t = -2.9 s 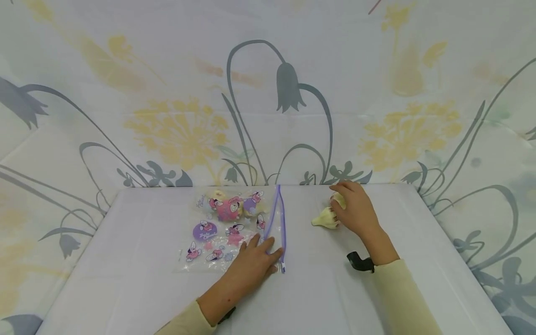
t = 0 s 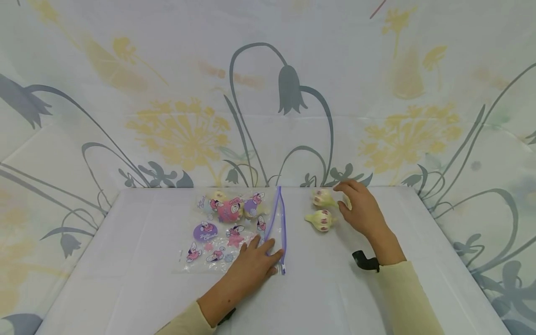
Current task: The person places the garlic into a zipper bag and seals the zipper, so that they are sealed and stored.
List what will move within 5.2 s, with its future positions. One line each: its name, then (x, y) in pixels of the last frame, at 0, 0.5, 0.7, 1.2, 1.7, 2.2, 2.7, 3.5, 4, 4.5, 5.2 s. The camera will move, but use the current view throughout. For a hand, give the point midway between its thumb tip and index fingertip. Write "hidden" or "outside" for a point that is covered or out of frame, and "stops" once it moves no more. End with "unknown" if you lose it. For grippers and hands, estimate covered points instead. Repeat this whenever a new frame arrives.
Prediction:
garlic bulb: (323, 198) (312, 196) (312, 196) (312, 195) (312, 195) (307, 194) (295, 205) (280, 213) (267, 210) (263, 209) (260, 209)
right hand: (338, 195) (329, 194) (325, 193) (314, 192) (311, 194) (305, 195) (292, 206) (277, 214) (276, 212) (274, 211) (281, 210)

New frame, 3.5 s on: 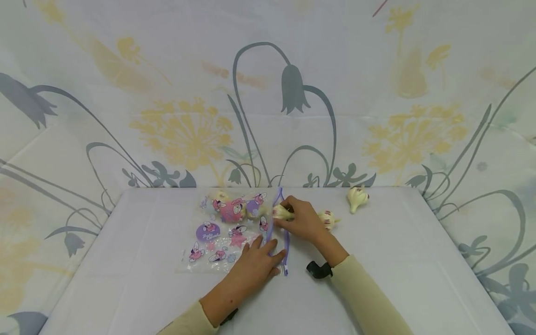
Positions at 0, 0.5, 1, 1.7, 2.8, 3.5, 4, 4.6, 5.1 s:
garlic bulb: (327, 220) (327, 220) (327, 220) (327, 220) (323, 220) (308, 221) (289, 223) (279, 226) (279, 218)
garlic bulb: (282, 213) (270, 211) (265, 209) (263, 209) hidden hidden hidden hidden hidden
right hand: (280, 214) (279, 213) (276, 212) (284, 210) (321, 219) (306, 220) (290, 221) (276, 225) (280, 216)

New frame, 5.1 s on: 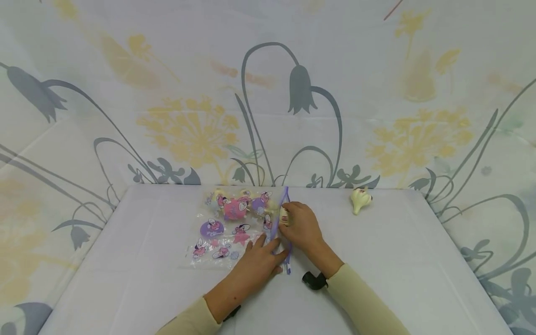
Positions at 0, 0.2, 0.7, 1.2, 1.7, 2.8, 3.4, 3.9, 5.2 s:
garlic bulb: (283, 217) (284, 215) (277, 219) (271, 214) (268, 216) (262, 220) (257, 220) (253, 220) hidden
right hand: (284, 215) (286, 213) (277, 216) (280, 216) (278, 218) (273, 219) (272, 220) (266, 218) (330, 189)

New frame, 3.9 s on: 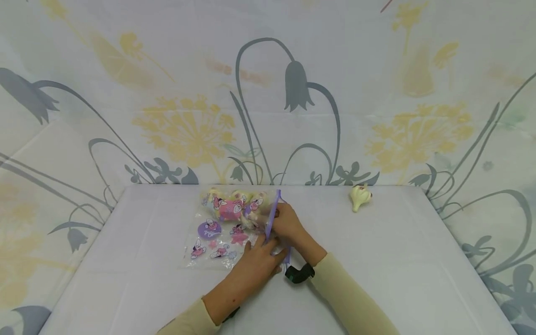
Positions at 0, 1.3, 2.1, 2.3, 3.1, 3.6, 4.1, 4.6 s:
garlic bulb: (360, 196) (360, 196) (359, 196) (360, 195) (362, 195) (358, 194) (340, 193) (318, 199)
right hand: (265, 217) (328, 187) (371, 186) (367, 190) (363, 192) (357, 191) (338, 191) (315, 198)

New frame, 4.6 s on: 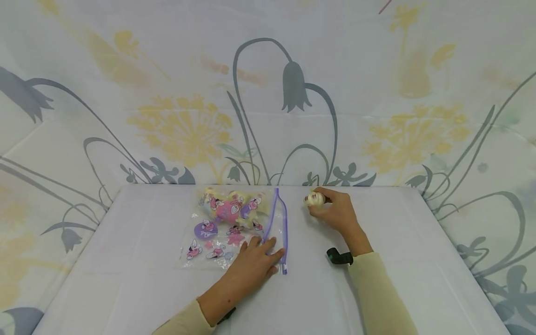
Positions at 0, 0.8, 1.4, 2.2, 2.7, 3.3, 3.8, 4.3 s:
garlic bulb: (315, 200) (295, 208) (284, 218) (277, 220) (273, 219) (271, 221) (266, 219) (261, 220)
right hand: (313, 199) (293, 209) (282, 218) (274, 223) (273, 219) (274, 220) (277, 220) (272, 220)

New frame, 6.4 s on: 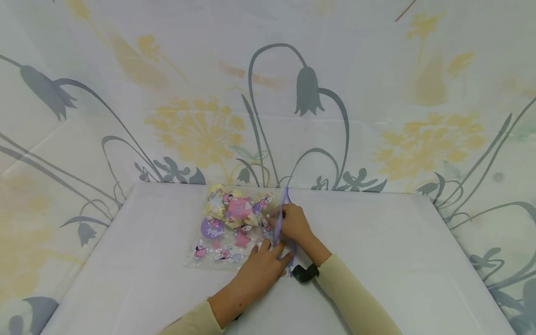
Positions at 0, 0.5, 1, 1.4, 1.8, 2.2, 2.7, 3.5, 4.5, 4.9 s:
left hand: (292, 260) (291, 261) (291, 262) (291, 261) (293, 263) (285, 261) (284, 274) (285, 277) (285, 277) (287, 274)
right hand: (271, 216) (279, 221) (286, 227) (291, 235) (297, 244) (301, 252) (301, 261) (294, 268) (292, 267) (292, 264)

